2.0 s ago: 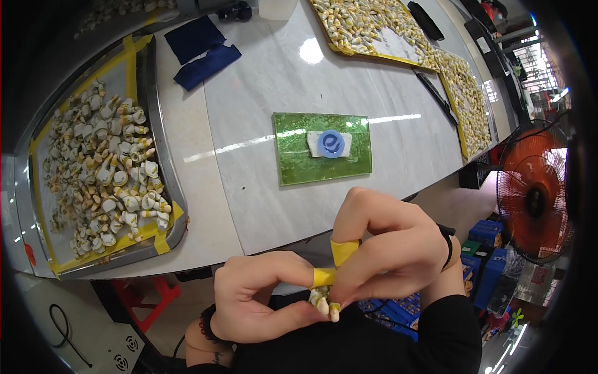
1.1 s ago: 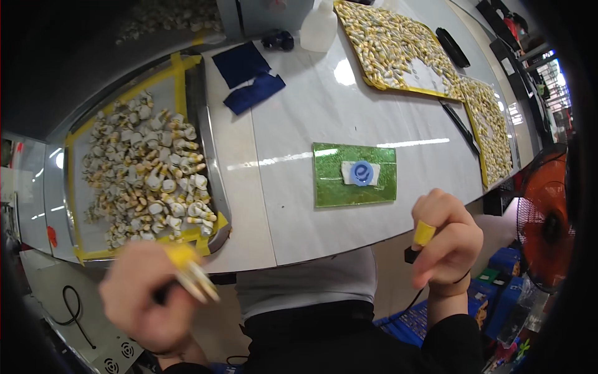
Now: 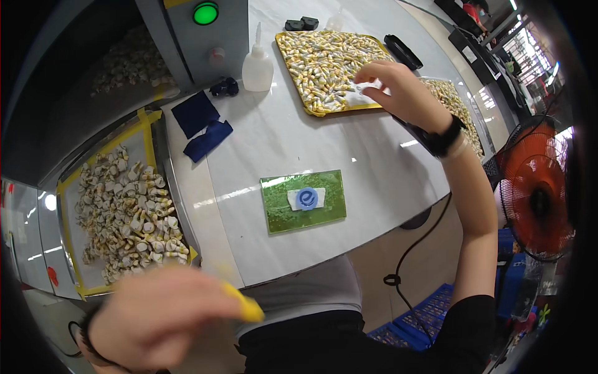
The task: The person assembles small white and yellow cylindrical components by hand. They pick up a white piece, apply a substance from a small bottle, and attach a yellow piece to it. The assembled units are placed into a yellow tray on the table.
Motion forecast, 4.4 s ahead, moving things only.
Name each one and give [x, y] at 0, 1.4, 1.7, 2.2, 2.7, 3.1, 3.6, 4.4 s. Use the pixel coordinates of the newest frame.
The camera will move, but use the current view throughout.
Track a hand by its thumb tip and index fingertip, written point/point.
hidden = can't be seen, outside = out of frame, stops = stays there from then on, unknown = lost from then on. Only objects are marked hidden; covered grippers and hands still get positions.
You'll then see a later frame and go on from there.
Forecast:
white and yellow figurine body: hidden [274, 313] [281, 318] [287, 316] [278, 315] [274, 316] [249, 319] [239, 320]
small white and yellow limb piece: hidden [282, 306] [283, 305] [284, 302] [286, 300] [273, 298] [237, 316] [228, 320]
left hand: [194, 312]/[236, 306] [250, 304]/[286, 311] [261, 303]/[290, 316] [267, 305]/[290, 313] [254, 306]/[297, 305] [247, 298]/[299, 312] [224, 319]/[264, 308] [215, 322]/[258, 311]
right hand: [365, 91]/[363, 81] [293, 282]/[289, 285] [283, 299]/[278, 299] [295, 301]/[283, 299] [431, 116]/[429, 95] [442, 121]/[441, 112] [444, 125]/[443, 119] [352, 195]/[355, 182]

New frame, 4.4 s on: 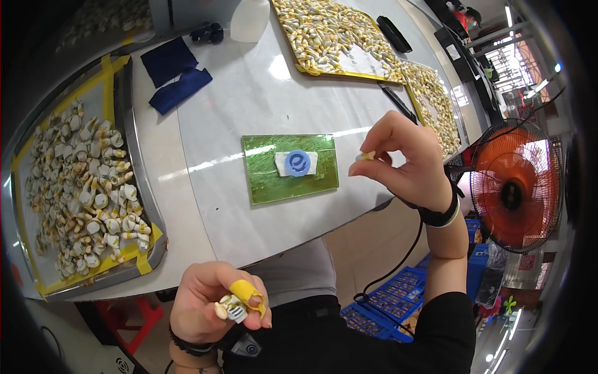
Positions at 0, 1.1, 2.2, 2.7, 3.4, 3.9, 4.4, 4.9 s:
white and yellow figurine body: [235, 309] [231, 312] [290, 314] [290, 309] [283, 307] [294, 307] [298, 309] [299, 325]
small white and yellow limb piece: [221, 310] [236, 327] [309, 319] [308, 315] [298, 316] [306, 317] [310, 319] [311, 333]
small white and yellow limb piece: [366, 156] hidden [293, 306] [293, 301] [285, 307] [298, 306] [302, 309] [306, 325]
left hand: [207, 316]/[255, 297] [224, 330]/[239, 288] [297, 316]/[277, 302] [305, 309]/[279, 292] [293, 315]/[280, 295] [297, 316]/[290, 299] [299, 319]/[294, 302] [296, 331]/[283, 313]
right hand: [359, 164]/[364, 150] [334, 171]/[321, 165] [301, 297]/[305, 296] [306, 294]/[301, 288] [297, 314]/[298, 298] [314, 315]/[308, 299] [315, 319]/[309, 305] [320, 329]/[315, 308]

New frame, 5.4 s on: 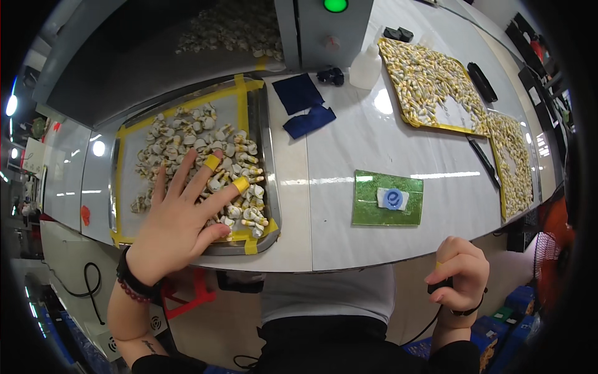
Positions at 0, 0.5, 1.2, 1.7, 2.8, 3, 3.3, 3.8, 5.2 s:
pile of white and yellow figurines: [200, 171] [202, 168] [198, 167] [198, 165] [187, 159] [188, 162] [197, 166] stops
left hand: [220, 226]/[222, 188] [169, 204]/[159, 165] [187, 160]/[179, 124] [216, 176]/[206, 124] [272, 241]/[270, 197] [276, 243]/[268, 197] [301, 301]/[307, 264] [258, 289]/[256, 286] [271, 256]/[272, 255]
right hand: [421, 306]/[429, 279] [447, 274]/[447, 264] [460, 245]/[456, 242] [457, 228]/[453, 228] [448, 218]/[447, 223] [448, 214]/[446, 216] [447, 212]/[445, 214] [446, 223]/[445, 225] [362, 230]/[362, 226]

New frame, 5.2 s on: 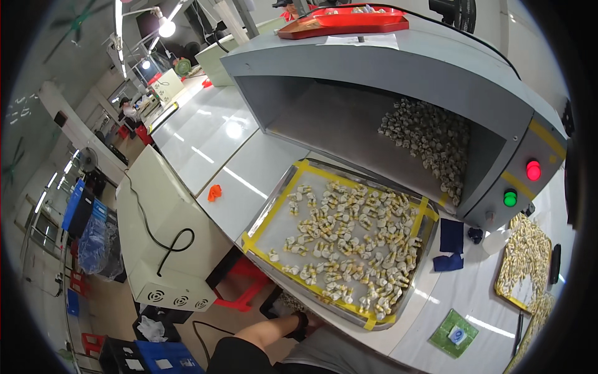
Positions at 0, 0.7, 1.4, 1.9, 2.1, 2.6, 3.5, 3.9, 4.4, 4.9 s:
white and yellow figurine body: hidden hidden hidden hidden hidden hidden [401, 350] [389, 337] [395, 338] [412, 341]
small white and yellow limb piece: hidden hidden hidden hidden hidden [516, 273] [451, 345] [453, 343] [457, 341] [449, 361]
left hand: [326, 319]/[326, 318] [329, 300]/[328, 296] [342, 318]/[369, 305] [395, 145]/[397, 134] [398, 184]/[406, 181] [339, 371]/[348, 370] [397, 334]/[404, 343] [394, 306]/[396, 337] [396, 308]/[401, 334] [412, 341]/[421, 333]
right hand: [406, 342]/[407, 339] [409, 367]/[414, 361] outside unknown

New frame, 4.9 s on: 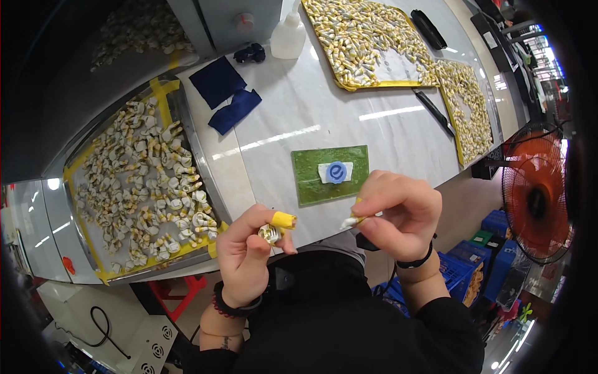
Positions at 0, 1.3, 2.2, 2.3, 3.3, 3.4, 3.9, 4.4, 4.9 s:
white and yellow figurine body: [269, 234] [319, 231] [324, 247] [322, 246] [260, 262] [244, 256] [233, 258] [244, 255] [248, 265]
small white and yellow limb piece: [350, 223] [324, 224] hidden hidden [272, 269] [251, 265] [242, 267] [256, 264] [266, 269]
left hand: [258, 244]/[280, 207] [304, 214]/[326, 226] [321, 248]/[329, 247] [322, 251]/[329, 245] [272, 276]/[254, 239] [249, 273]/[237, 234] [237, 275]/[226, 234] [246, 270]/[236, 231] [263, 284]/[243, 248]
right hand: [358, 220]/[355, 210] [342, 226]/[333, 222] [351, 247]/[340, 238] [350, 247]/[341, 238] [472, 146]/[477, 132] [483, 110]/[484, 100] [459, 103]/[462, 103] [388, 180]/[378, 166] [355, 182]/[345, 174]

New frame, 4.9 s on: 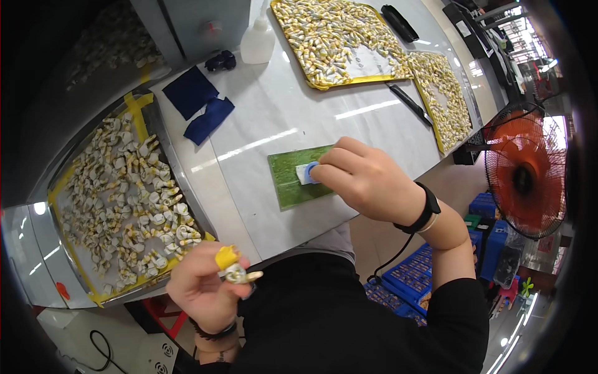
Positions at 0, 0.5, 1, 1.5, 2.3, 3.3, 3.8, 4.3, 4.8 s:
white and yellow figurine body: [235, 274] [279, 285] [292, 288] [296, 292] [301, 287] [226, 276] hidden hidden hidden
small white and yellow limb piece: [253, 276] [301, 285] [314, 289] [317, 297] [322, 293] [244, 283] hidden hidden hidden
small white and yellow limb piece: hidden [296, 268] [306, 276] [311, 278] [313, 278] [239, 277] hidden hidden hidden
white and yellow figurine body: hidden hidden hidden hidden hidden hidden hidden [132, 215] [253, 286]
left hand: [252, 291]/[228, 258] [300, 291]/[266, 275] [310, 298]/[284, 281] [315, 301]/[289, 279] [321, 296]/[292, 269] [230, 283]/[213, 270] [115, 65]/[107, 46] [168, 215]/[153, 200] [268, 303]/[274, 267]
right hand: [334, 180]/[323, 174] [314, 261]/[308, 257] [312, 272]/[312, 267] [316, 273]/[317, 267] [319, 273]/[322, 268] [333, 285]/[327, 264] [378, 218]/[382, 205] [407, 92]/[406, 78] [390, 55]/[390, 53]

